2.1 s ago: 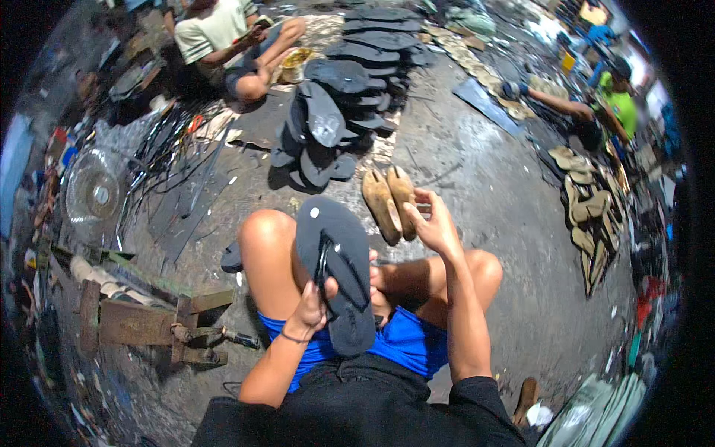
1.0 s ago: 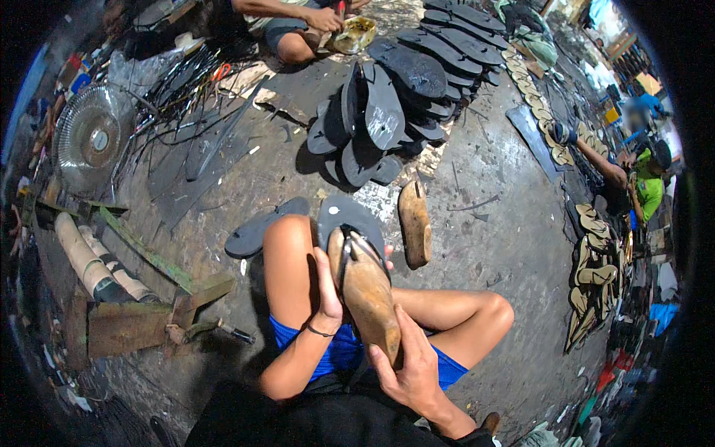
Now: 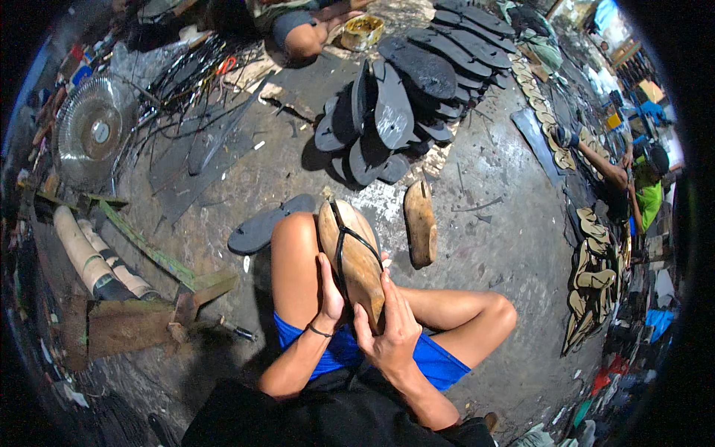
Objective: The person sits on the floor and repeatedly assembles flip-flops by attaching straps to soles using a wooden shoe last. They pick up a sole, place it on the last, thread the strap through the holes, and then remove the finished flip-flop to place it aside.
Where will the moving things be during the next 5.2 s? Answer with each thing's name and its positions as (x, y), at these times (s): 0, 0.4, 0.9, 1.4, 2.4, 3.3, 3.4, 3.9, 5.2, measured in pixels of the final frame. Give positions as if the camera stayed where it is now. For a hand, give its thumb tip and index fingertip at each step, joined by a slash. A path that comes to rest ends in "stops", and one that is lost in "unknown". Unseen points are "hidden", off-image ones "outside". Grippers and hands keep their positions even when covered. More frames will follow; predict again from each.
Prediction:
wooden shoe last: (354, 263) (396, 252) (395, 266) (386, 329) (422, 272) (448, 372) (449, 368) (416, 322) (460, 269)
black flip-flop: (352, 259) (404, 255) (415, 267) (407, 324) (427, 268) (433, 349) (435, 343) (430, 286) (391, 217)
left hand: (315, 253)/(371, 246) (395, 288)/(380, 240) (374, 272)/(392, 253) (348, 379)/(359, 317) (442, 344)/(389, 254) (376, 381)/(371, 395) (374, 382)/(371, 394) (383, 327)/(382, 287) (341, 160)/(407, 169)
right hand: (363, 309)/(389, 275) (396, 314)/(420, 276) (373, 344)/(431, 293) (416, 353)/(393, 341) (403, 367)/(432, 301) (457, 400)/(435, 357) (453, 409)/(425, 364) (390, 324)/(423, 277) (460, 297)/(473, 275)

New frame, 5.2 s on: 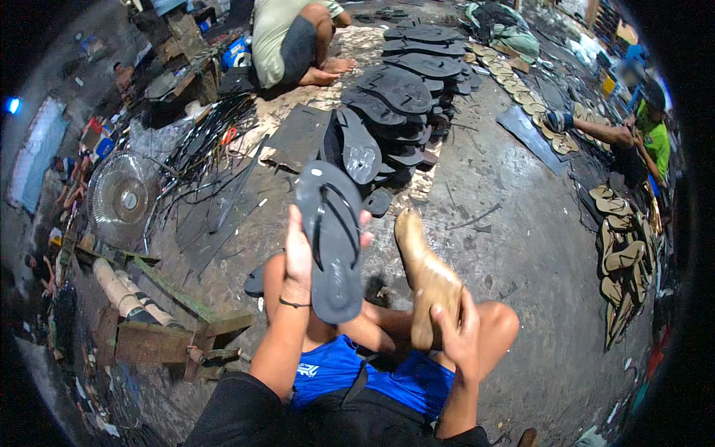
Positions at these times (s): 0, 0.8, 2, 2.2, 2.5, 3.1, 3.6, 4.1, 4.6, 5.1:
wooden shoe last: (430, 279) (456, 262) (456, 262) (456, 262) (456, 262) (456, 262) (453, 245) (440, 253) (425, 243) (344, 310)
black flip-flop: (332, 241) (296, 197) (245, 187) stops
black flip-flop: (256, 280) (256, 280) (368, 332) (357, 349) (353, 351) (352, 339) (362, 349) (344, 295) (327, 274) (341, 302)
left hand: (291, 205)/(349, 199) (272, 205)/(290, 203) (355, 351)/(363, 302) (346, 377)/(357, 336) (340, 376)/(355, 339) (344, 345)/(346, 324) (369, 371)/(387, 343) (337, 284)/(364, 270) (312, 254)/(341, 244) (304, 295)/(358, 283)
right hand: (436, 307)/(453, 284) (388, 249)/(397, 229) (380, 338)/(381, 321) (370, 366)/(369, 339) (374, 368)/(366, 340) (372, 347)/(364, 326) (447, 265)/(471, 245) (434, 269)/(462, 253) (439, 269)/(436, 254) (359, 369)/(378, 327)

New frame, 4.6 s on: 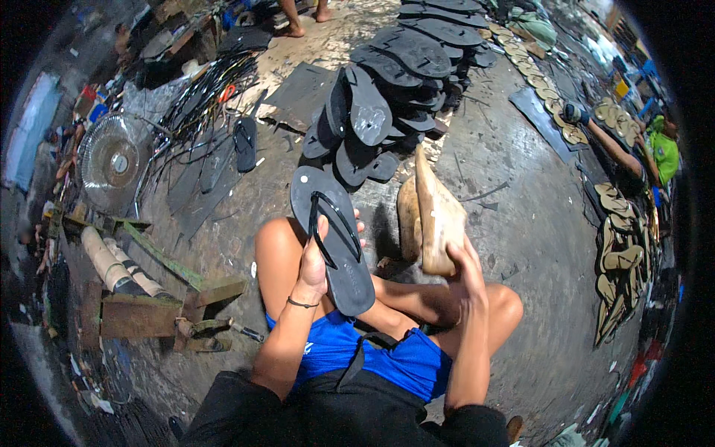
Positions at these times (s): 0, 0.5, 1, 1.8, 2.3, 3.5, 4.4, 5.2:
wooden shoe last: (439, 216) (352, 282) (334, 265) (358, 276) (354, 298) (391, 278) (472, 362) (437, 350)
black flip-flop: (332, 240) (345, 272) (335, 269) (359, 267) (361, 289) (374, 267) (462, 340) (397, 325)
left hand: (318, 217)/(349, 208) (305, 262)/(364, 252) (300, 262)/(355, 253) (323, 292)/(348, 253) (328, 331)/(350, 281) (406, 353)/(342, 254) (350, 366)/(344, 383) (357, 355)/(371, 355)
right hand: (450, 245)/(447, 229) (361, 348)/(385, 302) (341, 313)/(364, 277) (371, 343)/(404, 269) (386, 332)/(374, 316) (379, 379)/(405, 293) (495, 382)/(477, 337) (437, 386)/(414, 344)

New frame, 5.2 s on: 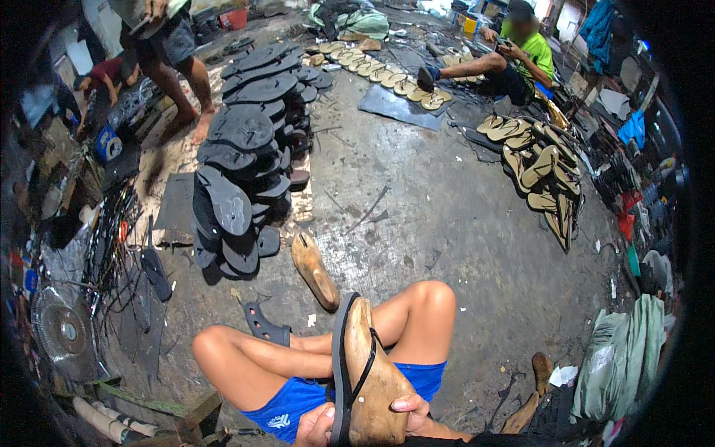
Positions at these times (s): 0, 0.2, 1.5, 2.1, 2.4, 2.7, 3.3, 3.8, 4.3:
wooden shoe last: (374, 378) (368, 377) (301, 331) (323, 264) stops
black flip-flop: (343, 369) (335, 364) (276, 327) (303, 335) (319, 324) (151, 280) stops
black flip-flop: hidden hidden (235, 258) (235, 258) (235, 258) (235, 258) (241, 253) (288, 274) (305, 378)
left hand: (325, 410)/(341, 403) (332, 408)/(353, 404) (230, 310)/(254, 289) (270, 318)/(302, 300) (318, 357)/(317, 341) (147, 300)/(154, 295) (238, 265)/(233, 265) (290, 298)/(292, 292) (300, 398)/(300, 368)
right hand: (395, 405)/(361, 379) (396, 423)/(358, 380) (315, 360)/(315, 320) (307, 293)/(300, 264) (318, 285)/(313, 260) (317, 288)/(318, 273) (315, 295)/(318, 283) (319, 288)/(310, 270) (335, 377)/(312, 364)

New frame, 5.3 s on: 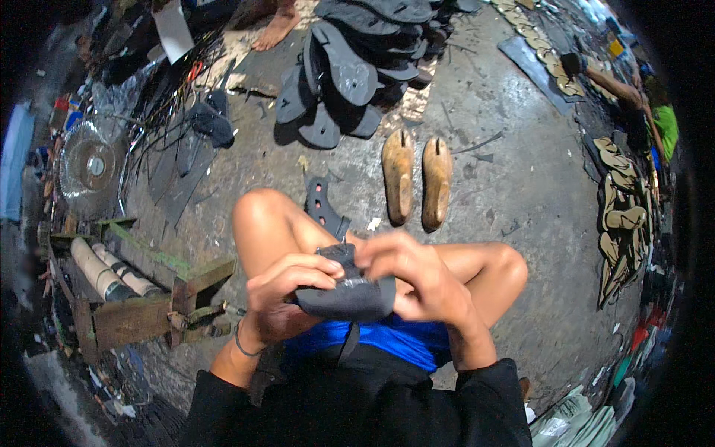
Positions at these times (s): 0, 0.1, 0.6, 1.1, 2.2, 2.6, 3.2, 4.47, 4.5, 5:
wooden shoe last: (398, 177) (398, 177) (411, 181) (363, 284) (320, 280) (306, 252) (335, 217) (358, 252) (360, 248) (429, 315)
black flip-flop: (346, 288) (319, 265) (351, 270) (324, 242) (310, 260) (307, 252) (333, 216) (347, 243) (349, 238) (405, 295)
left hand: (340, 299)/(328, 280) (303, 268)/(288, 249) (351, 283)/(374, 248) (296, 235)/(337, 221) (271, 264)/(317, 241) (269, 253)/(317, 230) (343, 233)/(329, 203) (391, 313)/(306, 226) (394, 316)/(305, 224) (381, 314)/(379, 325)
right hand: (379, 297)/(370, 273) (374, 237)/(385, 180) (421, 203)/(418, 188) (367, 340)/(388, 293) (349, 336)/(366, 293) (325, 299)/(344, 264) (339, 301)/(383, 238) (357, 333)/(383, 286) (359, 332)/(381, 285) (448, 330)/(425, 305)

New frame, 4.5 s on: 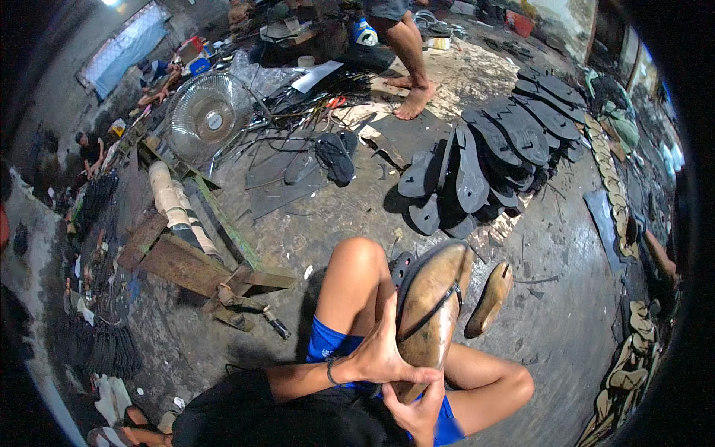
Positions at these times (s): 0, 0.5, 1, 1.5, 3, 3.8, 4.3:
wooden shoe last: (431, 318) (443, 398) (431, 405) (425, 360) (470, 295) (471, 288) (472, 285)
black flip-flop: (421, 310) (433, 372) (440, 376) (442, 322) (413, 282) (461, 308) (344, 168)
left hand: (434, 377)/(397, 284) (421, 374)/(409, 385) (384, 394)/(371, 406) (393, 358)/(405, 325) (394, 244)/(442, 257) (443, 345)/(450, 323) (345, 185)/(350, 182)
right hand: (386, 386)/(424, 356) (453, 414)/(442, 389) (452, 434)/(446, 388) (407, 363)/(450, 323) (475, 302)/(488, 291) (489, 262)/(504, 239) (480, 289)/(489, 276)

